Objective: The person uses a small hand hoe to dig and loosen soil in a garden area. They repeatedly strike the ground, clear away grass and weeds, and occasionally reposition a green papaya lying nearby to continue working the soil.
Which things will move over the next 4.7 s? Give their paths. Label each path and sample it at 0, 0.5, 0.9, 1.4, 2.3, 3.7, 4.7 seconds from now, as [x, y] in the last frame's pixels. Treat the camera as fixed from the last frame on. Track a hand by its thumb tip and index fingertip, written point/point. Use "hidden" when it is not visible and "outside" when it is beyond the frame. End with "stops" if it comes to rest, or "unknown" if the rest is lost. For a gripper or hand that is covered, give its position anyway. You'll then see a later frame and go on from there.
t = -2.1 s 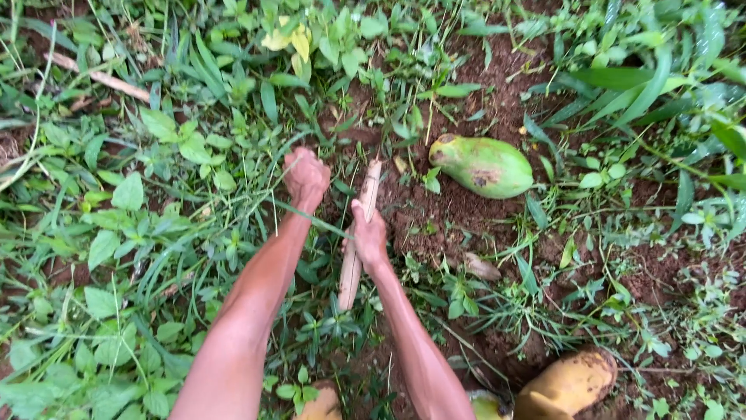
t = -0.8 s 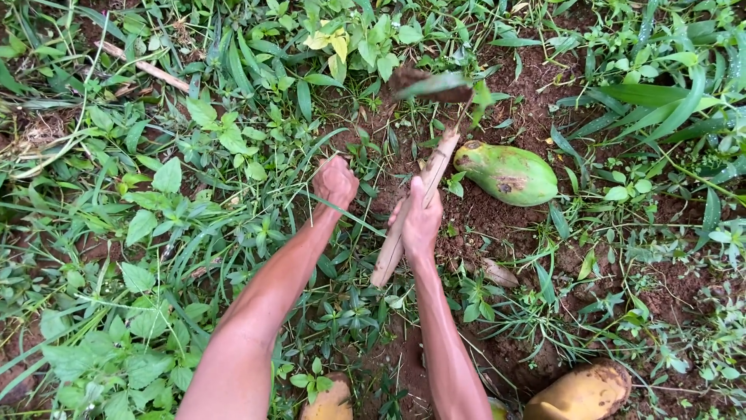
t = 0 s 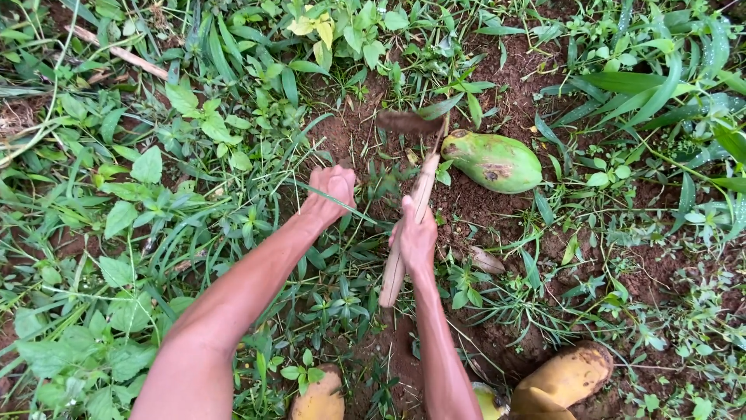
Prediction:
small hand hoe with wooden handle: [422, 189] [428, 193] [426, 184] [407, 170] [423, 169] [398, 172] [400, 199]
left hand: [344, 193]/[346, 196] [363, 159]/[357, 155] [355, 150]/[355, 147] [353, 157]/[352, 162] [339, 159]/[346, 169] [343, 157]/[349, 167] [335, 164]/[339, 177]
right hand: [408, 202]/[403, 215] [414, 199]/[414, 214] [414, 187]/[413, 202] [393, 175]/[395, 188] [410, 172]/[405, 185] [387, 185]/[388, 194] [391, 209]/[390, 220]

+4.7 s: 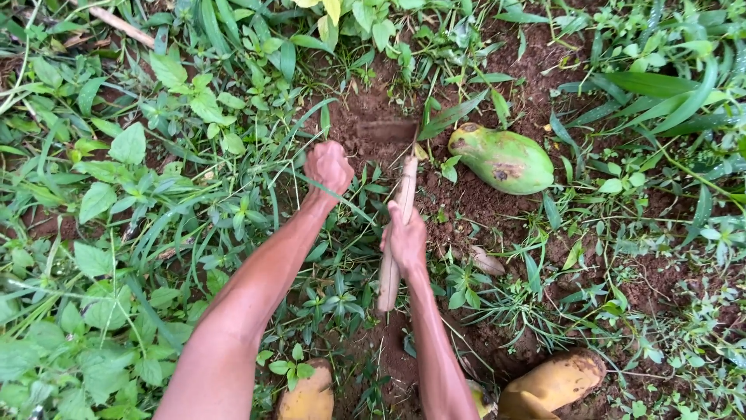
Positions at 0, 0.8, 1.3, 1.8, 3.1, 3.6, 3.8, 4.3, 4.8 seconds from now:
small hand hoe with wooden handle: [404, 195] [416, 275] [490, 263] [483, 262] [435, 200] [417, 166] [411, 205] [430, 214] [408, 253]
left hand: [336, 151]/[340, 166] [381, 165]/[382, 163] [414, 152]/[414, 144] [439, 144]/[433, 143] [369, 205]/[370, 203] [369, 177]/[367, 177] [367, 161]/[366, 159] [380, 167]/[369, 158] [341, 149]/[342, 140]
right hand: [395, 205]/[392, 216] [404, 286]/[407, 301] [474, 271]/[464, 281] [468, 271]/[461, 282] [421, 207]/[415, 223] [401, 169]/[400, 184] [397, 211]/[395, 225] [416, 223]/[412, 236] [398, 266]/[393, 282]

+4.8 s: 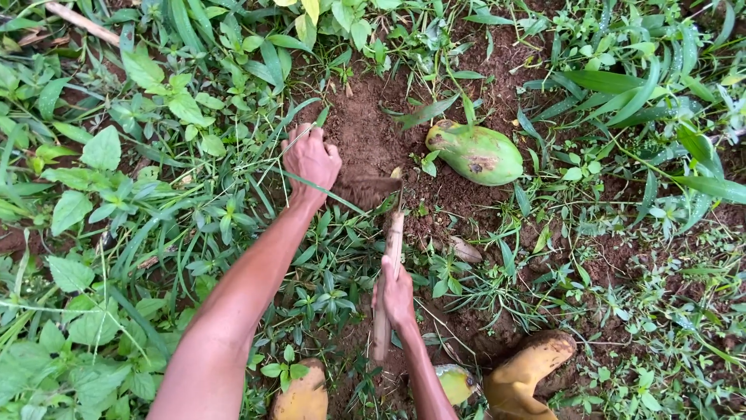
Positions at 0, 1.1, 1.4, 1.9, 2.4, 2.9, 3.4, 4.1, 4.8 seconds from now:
small hand hoe with wooden handle: [394, 245] [420, 247] [412, 275] [438, 271] [433, 244] [438, 241] [425, 256] [425, 269] [436, 292]
left hand: [322, 147]/[323, 138] [373, 170]/[381, 160] [380, 172]/[389, 165] [414, 191]/[402, 177] [389, 193]/[385, 201] [390, 193]/[388, 196] [393, 197]/[392, 199] [375, 222]/[367, 216] [413, 230]/[404, 218]
right hand: [385, 258]/[381, 274] [411, 257]/[397, 265] [401, 288]/[392, 300] [426, 280]/[411, 291] [420, 253]/[422, 261] [421, 251]/[420, 260] [411, 266]/[400, 277] [417, 280]/[402, 289] [427, 299]/[414, 308]

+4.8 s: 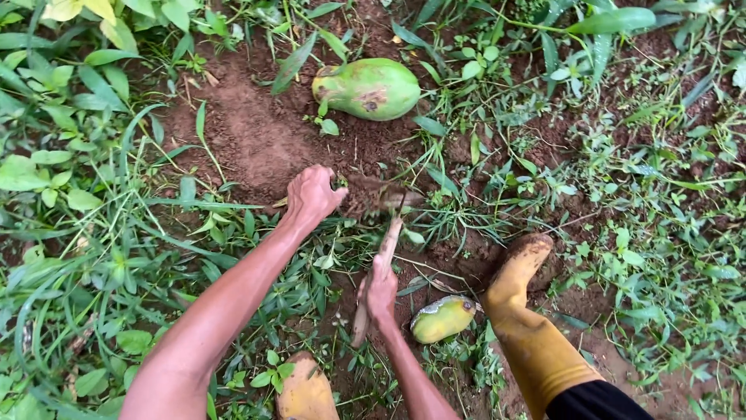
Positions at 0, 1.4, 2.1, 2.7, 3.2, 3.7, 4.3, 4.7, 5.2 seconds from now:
small hand hoe with wooden handle: [387, 249] [403, 222] [393, 231] [387, 234] [386, 239] [385, 230] [384, 240] [382, 229] [351, 189]
left hand: [341, 199]/[330, 190] [336, 187]/[336, 179] [322, 180]/[326, 185] [324, 187]/[320, 189] [324, 188]/[321, 189] [309, 205]/[311, 208] [313, 156]/[310, 143] [310, 136]/[309, 128] [297, 142]/[297, 146]
right hand: [380, 258]/[373, 272] [385, 236]/[387, 248] [382, 241]/[379, 255] [376, 245]/[371, 259] [381, 247]/[377, 256] [373, 243]/[371, 260] [374, 250]/[372, 267] [370, 241]/[369, 255] [343, 205]/[356, 207]

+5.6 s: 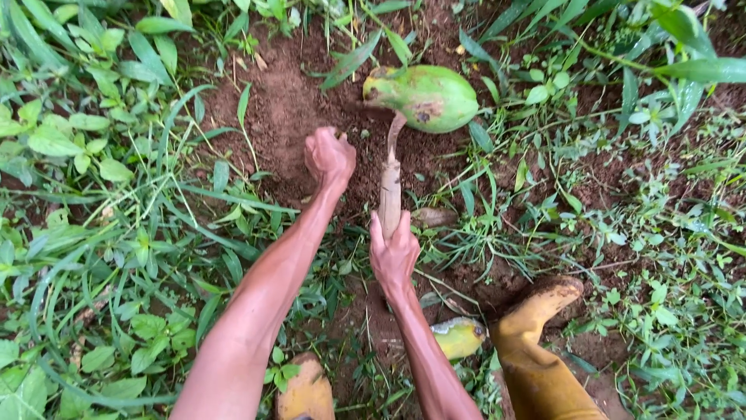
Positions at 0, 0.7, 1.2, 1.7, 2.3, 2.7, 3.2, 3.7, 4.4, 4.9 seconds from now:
small hand hoe with wooden handle: [390, 198] [386, 190] [414, 239] [357, 211] [206, 180] [190, 151] [220, 187] [202, 241] [221, 202] [223, 206]
left hand: [342, 141]/[338, 140] [324, 154]/[316, 155] [363, 217]/[357, 219] [246, 192]/[247, 179] [134, 226]/[141, 221] [144, 206]/[160, 210] [156, 219]/[161, 219] [170, 218]/[179, 220] [176, 219]/[191, 216] [176, 225]/[190, 220]
right hand: [378, 216]/[390, 219] [371, 211]/[384, 213] [399, 253]/[405, 261] [342, 232]/[351, 249] [200, 207]/[228, 212] [177, 166]/[195, 170] [202, 188]/[222, 197] [176, 243]/[201, 244] [206, 223]/[216, 228] [205, 225]/[219, 229]

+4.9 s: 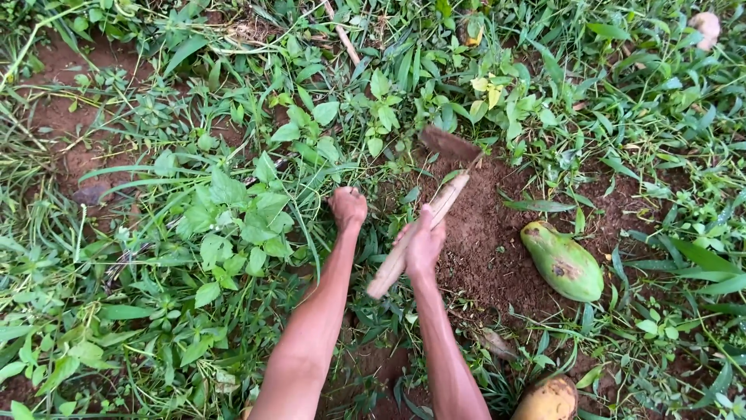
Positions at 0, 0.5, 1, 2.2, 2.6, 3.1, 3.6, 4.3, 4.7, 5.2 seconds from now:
small hand hoe with wooden handle: [437, 208] [439, 209] [428, 218] [393, 215] [384, 220] [420, 209] [449, 197] [392, 219] [434, 205] [408, 204]
left hand: [357, 194]/[364, 199] [357, 194]/[363, 198] [355, 196]/[361, 200] [354, 199]/[361, 201] [354, 199]/[360, 202] [356, 200]/[363, 203] [356, 201]/[361, 204] [355, 200]/[360, 201] [354, 203]/[359, 204] [350, 208]/[358, 211]
right hand: [421, 208]/[416, 216] [423, 210]/[419, 220] [411, 217]/[406, 228] [384, 218]/[383, 229] [387, 219]/[384, 227] [412, 212]/[405, 217] [432, 198]/[420, 207] [387, 218]/[380, 232] [417, 210]/[409, 217] [398, 215]/[391, 226]

